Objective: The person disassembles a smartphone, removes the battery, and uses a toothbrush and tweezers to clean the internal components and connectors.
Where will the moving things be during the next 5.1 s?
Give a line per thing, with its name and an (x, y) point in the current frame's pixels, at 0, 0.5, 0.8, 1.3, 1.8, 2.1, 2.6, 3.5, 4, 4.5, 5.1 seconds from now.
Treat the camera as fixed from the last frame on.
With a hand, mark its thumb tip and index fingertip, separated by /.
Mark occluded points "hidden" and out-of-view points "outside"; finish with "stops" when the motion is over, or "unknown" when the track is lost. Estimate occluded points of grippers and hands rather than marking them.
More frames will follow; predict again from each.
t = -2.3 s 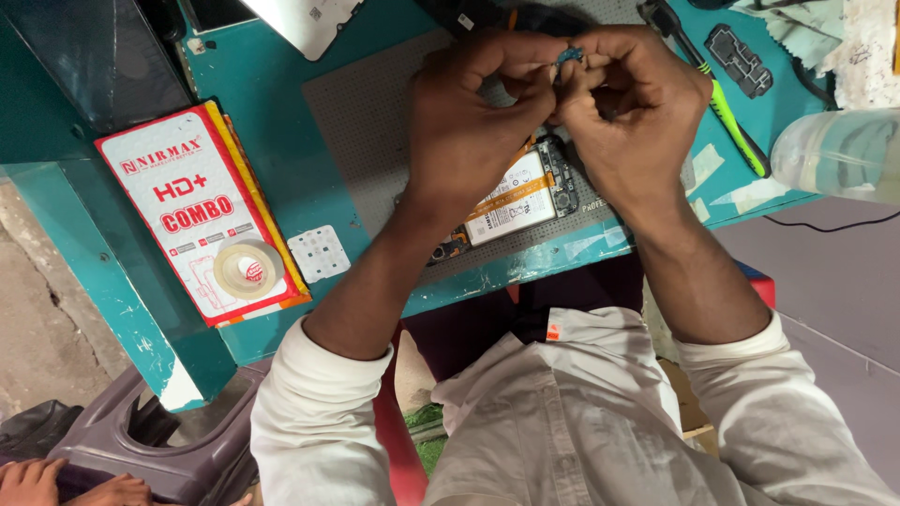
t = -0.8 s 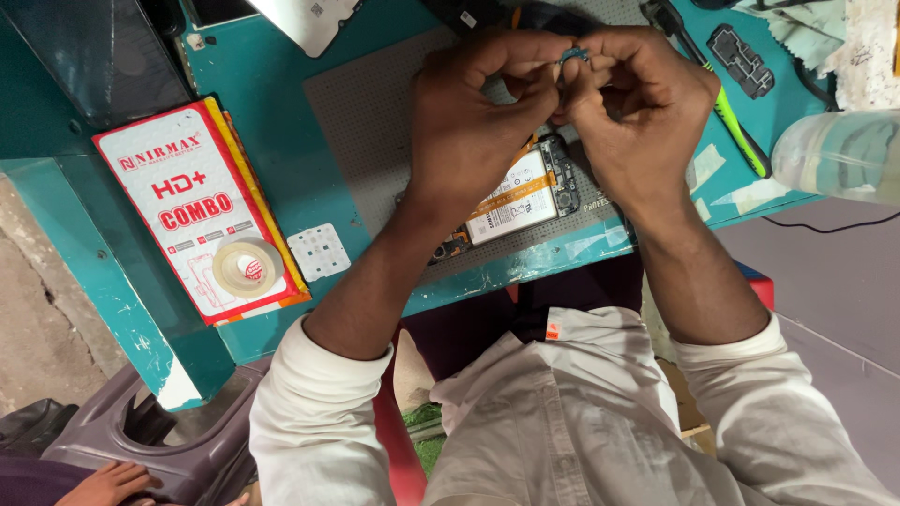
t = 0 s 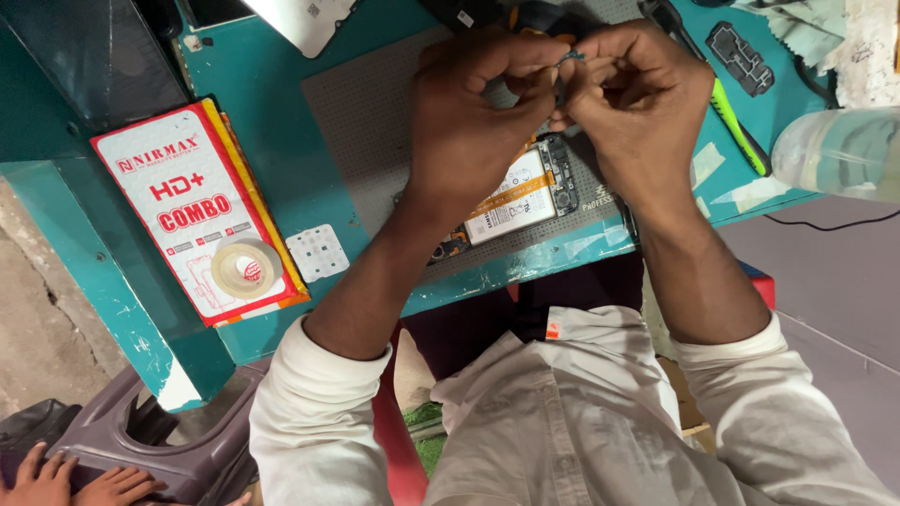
small blue circuit board: (570, 60) (561, 71) (551, 55) (548, 41) (552, 51) (553, 41) (554, 54) (569, 51) (571, 47) (578, 48) (582, 50)
left hand: (558, 71)/(559, 42) (551, 78)/(553, 40) (528, 62)/(530, 25) (531, 58)/(530, 25) (531, 60)/(531, 27) (533, 58)/(532, 25) (534, 56)/(532, 24) (543, 56)/(535, 27) (543, 55)/(540, 26) (554, 58)/(544, 27) (555, 67)/(547, 40)
right hand: (567, 61)/(576, 66) (574, 57)/(570, 51) (545, 77)/(574, 35) (529, 85)/(548, 60) (532, 80)/(561, 56) (535, 79)/(557, 66) (539, 77)/(577, 34) (555, 73)/(587, 32) (560, 68)/(592, 26) (562, 70)/(589, 40) (575, 63)/(590, 38)

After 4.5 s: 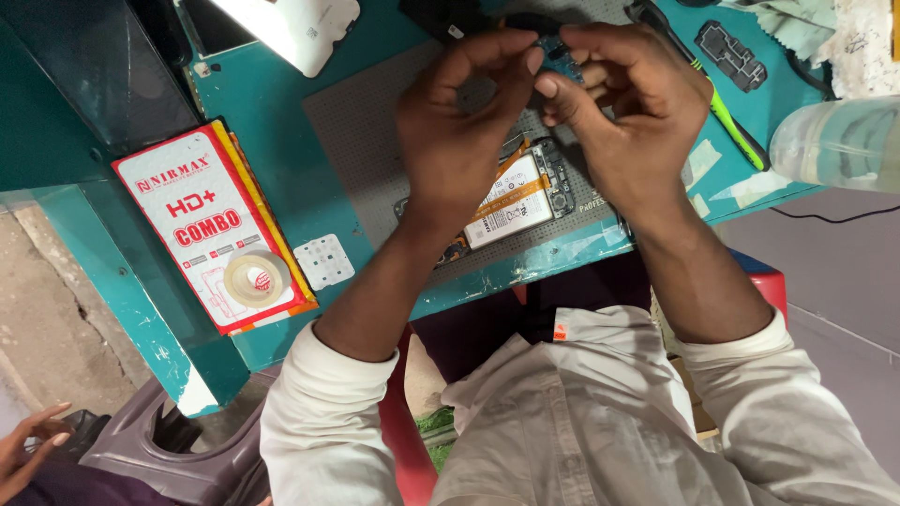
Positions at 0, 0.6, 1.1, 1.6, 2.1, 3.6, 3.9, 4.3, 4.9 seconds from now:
small blue circuit board: (558, 58) (562, 59) (564, 60) (563, 56) (564, 58) (572, 39) (576, 37) (582, 34) (588, 30)
left hand: (536, 68)/(524, 40) (536, 76)/(529, 52) (532, 72)/(531, 47) (534, 74)/(531, 47) (537, 78)/(534, 46) (484, 46)/(476, 17) (425, 23)/outside (390, 27)/(409, 13) (392, 11)/outside
right hand: (544, 79)/(568, 49) (556, 72)/(569, 48) (556, 71)/(572, 48) (553, 70)/(568, 52) (561, 70)/(572, 50) (583, 61)/(587, 21) (591, 64)/(595, 17) (590, 62)/(601, 14) (592, 55)/(607, 11)

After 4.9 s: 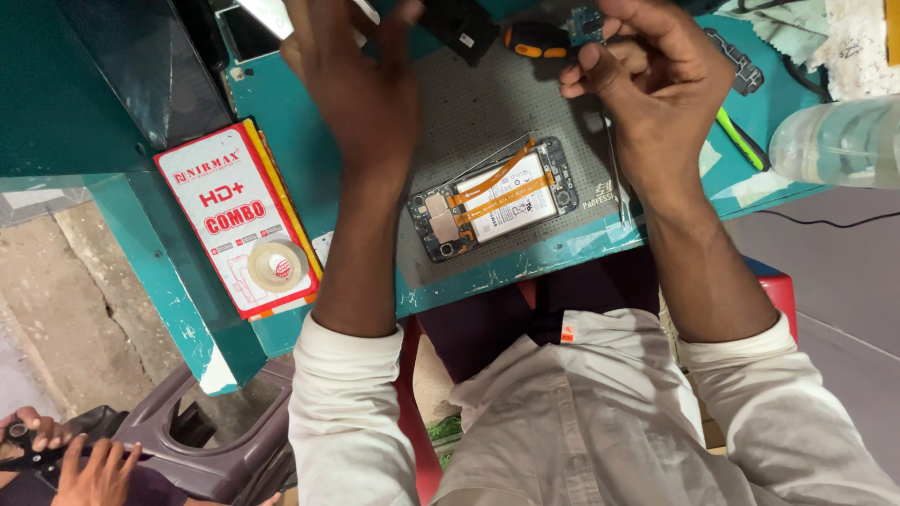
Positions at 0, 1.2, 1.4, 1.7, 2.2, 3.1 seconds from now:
small blue circuit board: (585, 25) (571, 166) (556, 157) (549, 150) (544, 150) (543, 164)
left hand: (406, 7)/outside (454, 60)/(476, 32) (490, 109)/(496, 88) (511, 155)/(499, 121) (509, 180)/(502, 141) (519, 186)/(528, 138)
right hand: (589, 48)/(602, 7) (572, 187)/(574, 140) (563, 173)/(566, 131) (554, 161)/(558, 127) (545, 166)/(550, 127) (559, 166)/(553, 144)

